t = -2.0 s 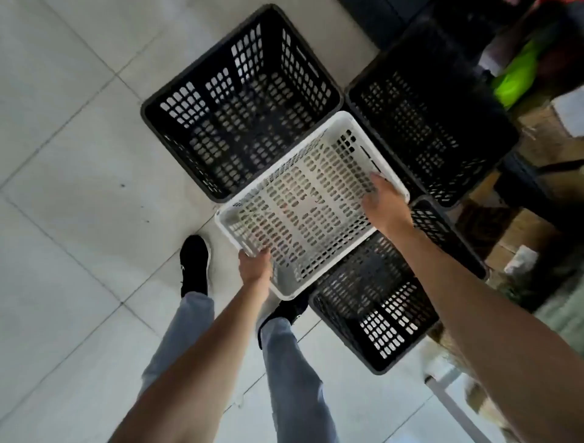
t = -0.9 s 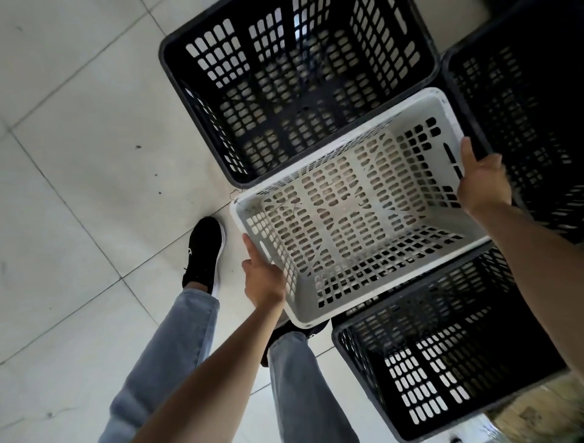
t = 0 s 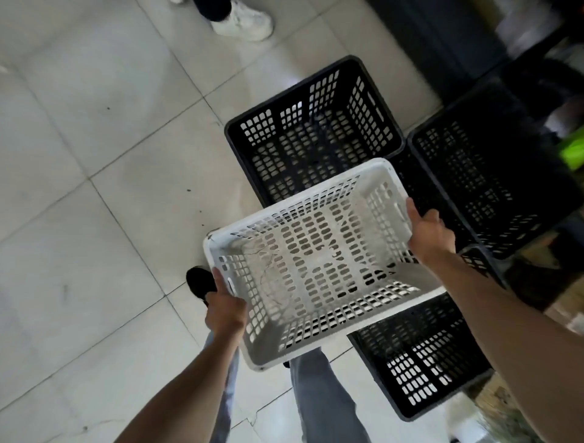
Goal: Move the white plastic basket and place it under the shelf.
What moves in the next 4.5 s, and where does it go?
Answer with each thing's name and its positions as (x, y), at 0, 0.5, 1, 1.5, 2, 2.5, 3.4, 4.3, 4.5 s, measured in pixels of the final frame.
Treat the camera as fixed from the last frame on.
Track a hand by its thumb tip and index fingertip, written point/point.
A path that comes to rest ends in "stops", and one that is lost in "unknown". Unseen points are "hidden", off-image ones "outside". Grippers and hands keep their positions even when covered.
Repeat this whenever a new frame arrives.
white plastic basket: (319, 263) (268, 268) (36, 218) outside outside outside outside outside outside
left hand: (233, 303)/(211, 269) (129, 290)/(108, 249) outside outside outside outside outside outside outside
right hand: (416, 238)/(413, 199) (401, 233)/(395, 183) (130, 97)/(107, 29) outside outside outside outside outside outside

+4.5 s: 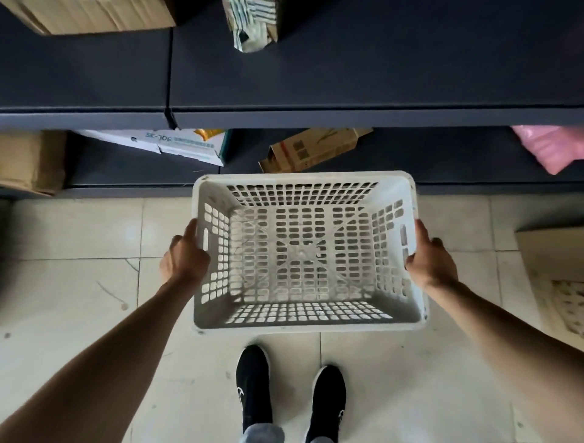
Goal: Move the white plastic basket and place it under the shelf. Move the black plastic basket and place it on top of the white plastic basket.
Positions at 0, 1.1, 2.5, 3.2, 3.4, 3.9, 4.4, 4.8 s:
left hand: (195, 254)/(197, 219) (229, 250)/(221, 209) unknown
right hand: (414, 256)/(419, 218) (393, 258)/(402, 226) unknown

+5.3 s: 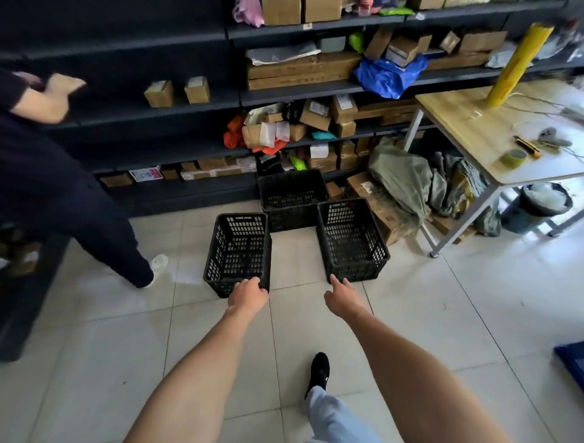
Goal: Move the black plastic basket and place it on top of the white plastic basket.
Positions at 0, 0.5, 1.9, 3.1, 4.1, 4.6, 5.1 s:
black plastic basket: (238, 253) (238, 253) (238, 253) (238, 255) (244, 268) (256, 296) (311, 328)
left hand: (260, 289)/(259, 284) (229, 251)/(224, 251) (229, 219)/(227, 225) (234, 277)/(221, 282) (252, 298)/(236, 306) (302, 317)/(287, 341) (391, 320)/(399, 354)
right hand: (332, 293)/(334, 274) (268, 226)/(267, 215) (239, 200)/(231, 199) (245, 217)/(232, 213) (233, 225)/(219, 225) (218, 249)/(198, 258) (237, 302)/(225, 332)

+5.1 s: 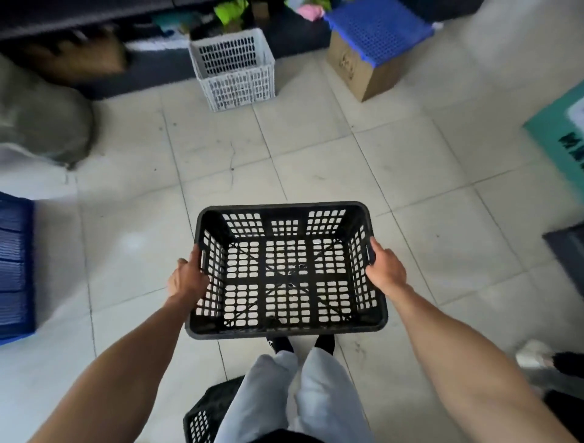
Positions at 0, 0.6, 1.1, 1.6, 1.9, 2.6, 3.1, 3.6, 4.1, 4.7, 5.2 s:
black plastic basket: (286, 271) (243, 194) (213, 130) (214, 71) (225, 35) outside outside outside outside outside outside
left hand: (198, 277)/(197, 243) (150, 208)/(143, 179) (120, 138)/(112, 112) (131, 71)/(126, 50) (143, 32)/(139, 14) outside outside outside outside (179, 7)/outside (176, 7)/outside
right hand: (374, 267)/(374, 236) (327, 164)/(320, 141) (295, 100)/(290, 83) (293, 49)/(289, 34) (299, 15)/outside outside outside outside outside (269, 2)/outside (263, 1)/outside

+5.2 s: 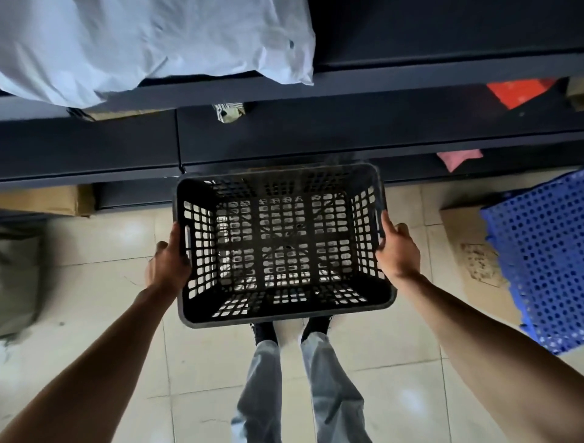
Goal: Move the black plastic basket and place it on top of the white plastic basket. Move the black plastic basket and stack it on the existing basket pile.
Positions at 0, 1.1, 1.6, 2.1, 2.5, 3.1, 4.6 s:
left hand: (180, 258)/(181, 221) (264, 288)/(263, 256) (449, 336)/(443, 281) outside outside outside outside
right hand: (380, 247)/(385, 212) (377, 285)/(388, 249) (564, 392)/outside outside outside outside outside

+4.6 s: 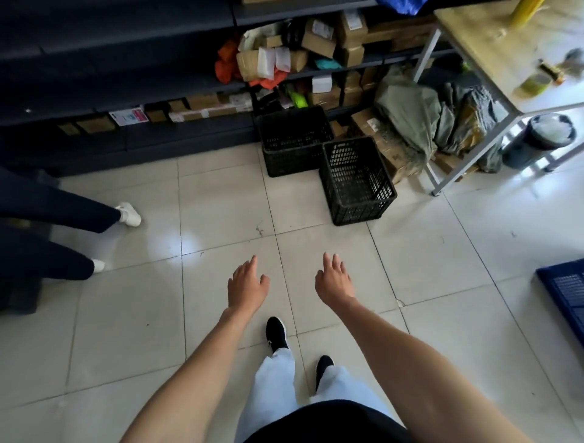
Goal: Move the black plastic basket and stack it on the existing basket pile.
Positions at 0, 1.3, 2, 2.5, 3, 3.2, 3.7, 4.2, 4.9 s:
left hand: (261, 276)/(252, 258) (278, 113)/(276, 104) (320, 75)/(322, 68) (363, 90)/(371, 89) (363, 108)/(371, 104) (359, 118)/(368, 111) (349, 137)/(357, 128) (349, 141)/(359, 134) (353, 137)/(364, 132)
right hand: (322, 271)/(329, 253) (323, 133)/(336, 125) (354, 102)/(370, 104) (375, 115)/(390, 122) (372, 139)/(385, 148) (373, 160)/(386, 166) (366, 188)/(378, 194) (367, 201)/(381, 203) (370, 200)/(386, 200)

